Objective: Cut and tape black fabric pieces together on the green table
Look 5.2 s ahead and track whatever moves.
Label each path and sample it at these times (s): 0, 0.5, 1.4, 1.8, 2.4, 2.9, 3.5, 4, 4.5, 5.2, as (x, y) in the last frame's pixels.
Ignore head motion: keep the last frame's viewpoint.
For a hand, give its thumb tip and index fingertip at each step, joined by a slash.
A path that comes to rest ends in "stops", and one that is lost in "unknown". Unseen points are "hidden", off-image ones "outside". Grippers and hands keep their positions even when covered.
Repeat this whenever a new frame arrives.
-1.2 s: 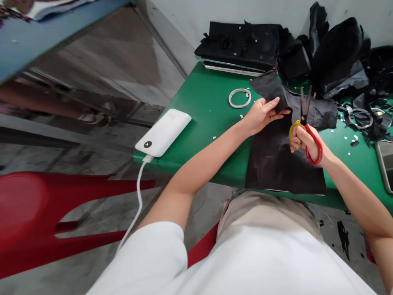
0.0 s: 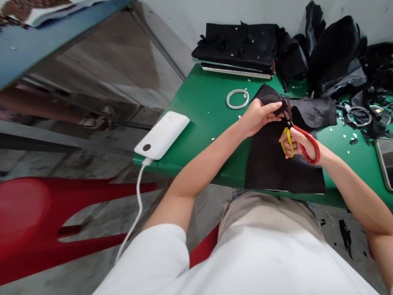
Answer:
left hand: (283, 101)/(285, 104) (288, 105)/(283, 107) (290, 106)/(286, 112) (292, 109)/(287, 120) (288, 109)/(285, 119) (290, 109)/(286, 121) (287, 106)/(284, 119) (288, 106)/(284, 120) (287, 106)/(284, 121) (276, 92)/(280, 112)
right hand: (287, 127)/(283, 142) (288, 126)/(283, 141) (290, 128)/(279, 142) (296, 123)/(279, 143) (297, 122)/(281, 146) (298, 122)/(278, 144) (298, 122)/(280, 145) (298, 123)/(287, 148) (295, 124)/(286, 148) (285, 128)/(289, 151)

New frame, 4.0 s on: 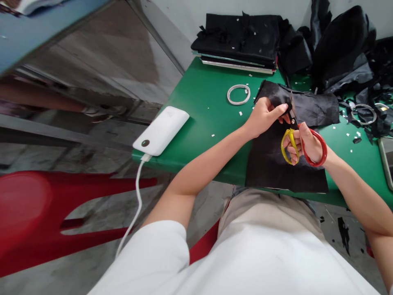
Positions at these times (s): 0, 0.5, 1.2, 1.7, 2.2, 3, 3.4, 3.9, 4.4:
left hand: (291, 102)/(287, 117) (291, 102)/(286, 118) (279, 88)/(282, 108) (278, 92)/(277, 103) (282, 92)/(278, 105) (294, 105)/(279, 119) (294, 110)/(280, 119) (292, 109)/(281, 118) (289, 110)/(284, 116)
right hand: (302, 120)/(289, 146) (299, 121)/(288, 146) (289, 125)/(292, 149) (295, 120)/(293, 147) (299, 118)/(286, 145) (298, 123)/(286, 144) (297, 121)/(286, 144) (300, 117)/(289, 144) (297, 120)/(291, 148)

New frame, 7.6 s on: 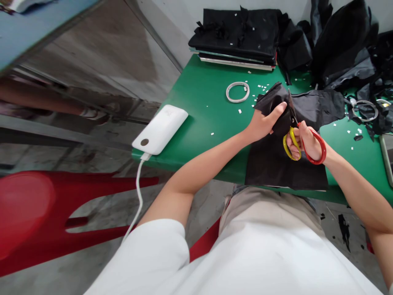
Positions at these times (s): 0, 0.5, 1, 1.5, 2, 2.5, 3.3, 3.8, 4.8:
left hand: (290, 100)/(280, 115) (284, 100)/(286, 100) (268, 82)/(273, 88) (276, 88)/(278, 94) (282, 93)/(283, 95) (295, 103)/(286, 113) (292, 103)/(285, 111) (287, 105)/(282, 111) unknown
right hand: (302, 118)/(292, 145) (302, 119)/(296, 147) (297, 123)/(296, 147) (295, 124)/(291, 145) (299, 124)/(287, 144) (300, 123)/(291, 144) (303, 118)/(292, 146) (299, 120)/(295, 146) (285, 128)/(300, 143)

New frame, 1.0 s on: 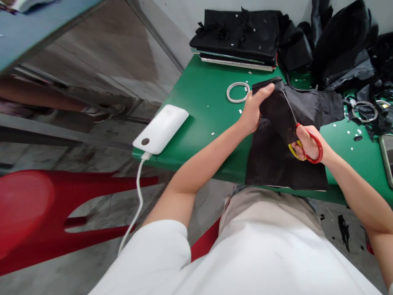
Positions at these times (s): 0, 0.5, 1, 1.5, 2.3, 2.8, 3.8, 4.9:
long black fabric strip: (301, 107) (303, 106) (305, 108) (309, 110) (310, 114) (309, 114) hidden (310, 115)
left hand: (269, 83)/(273, 89) (277, 88)/(279, 95) (283, 94)/(284, 96) (295, 104)/(287, 113) (292, 104)/(286, 112) (288, 105)/(283, 112) unknown
right hand: (297, 123)/(296, 147) (296, 125)/(292, 146) (300, 125)/(287, 144) (300, 123)/(291, 144) (304, 119)/(293, 146) (300, 120)/(295, 147) (286, 128)/(301, 144) (285, 129)/(297, 145)

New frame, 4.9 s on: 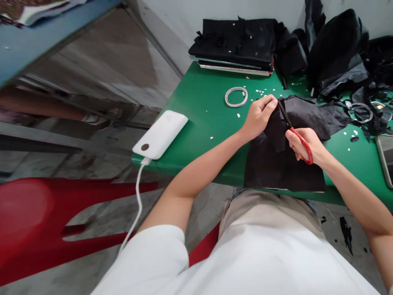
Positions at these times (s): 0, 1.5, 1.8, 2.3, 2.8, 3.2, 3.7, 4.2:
scissors with red and yellow handles: (290, 128) (291, 127) (294, 122) (313, 112) (327, 105) (341, 99) (325, 105) (323, 100)
long black fabric strip: (305, 117) (307, 118) (308, 118) (308, 118) (302, 127) (304, 127) (302, 127) (301, 121)
small black fabric offcut: hidden hidden (273, 127) (269, 117) (244, 116) (230, 116) (222, 107) (222, 107)
left hand: (282, 96)/(271, 114) (284, 102)/(277, 117) (282, 97)/(277, 114) (272, 89)/(269, 102) unknown
right hand: (281, 132)/(294, 147) (284, 130)/(292, 147) (290, 123)/(293, 143) (301, 116)/(297, 123) (310, 105)/(312, 114) (324, 97)/(325, 107) (309, 106)/(313, 114) (306, 101)/(311, 109)

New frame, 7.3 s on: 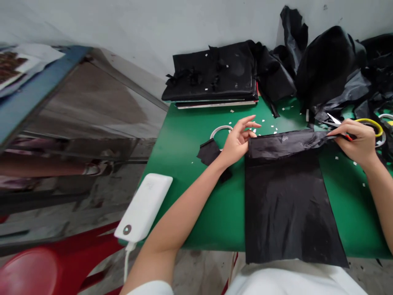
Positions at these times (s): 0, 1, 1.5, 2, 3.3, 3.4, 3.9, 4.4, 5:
long black fabric strip: (290, 144) (293, 146) (296, 151) (310, 156) (292, 154) (292, 154) (292, 156) (292, 124) (292, 143)
left hand: (259, 139)/(258, 120) (259, 141)/(261, 142) (271, 153)/(270, 150) (288, 175)/(285, 165) (258, 139)/(251, 149) (258, 139)/(252, 149) (258, 145)/(253, 146) (255, 143)/(253, 145) (269, 154)/(261, 160)
right hand: (334, 134)/(328, 138) (335, 139)/(326, 142) (304, 151)/(305, 137) (289, 164)/(293, 171) (319, 157)/(331, 160) (319, 156)/(332, 159) (318, 155)/(332, 157) (335, 126)/(329, 123) (312, 144)/(310, 133)

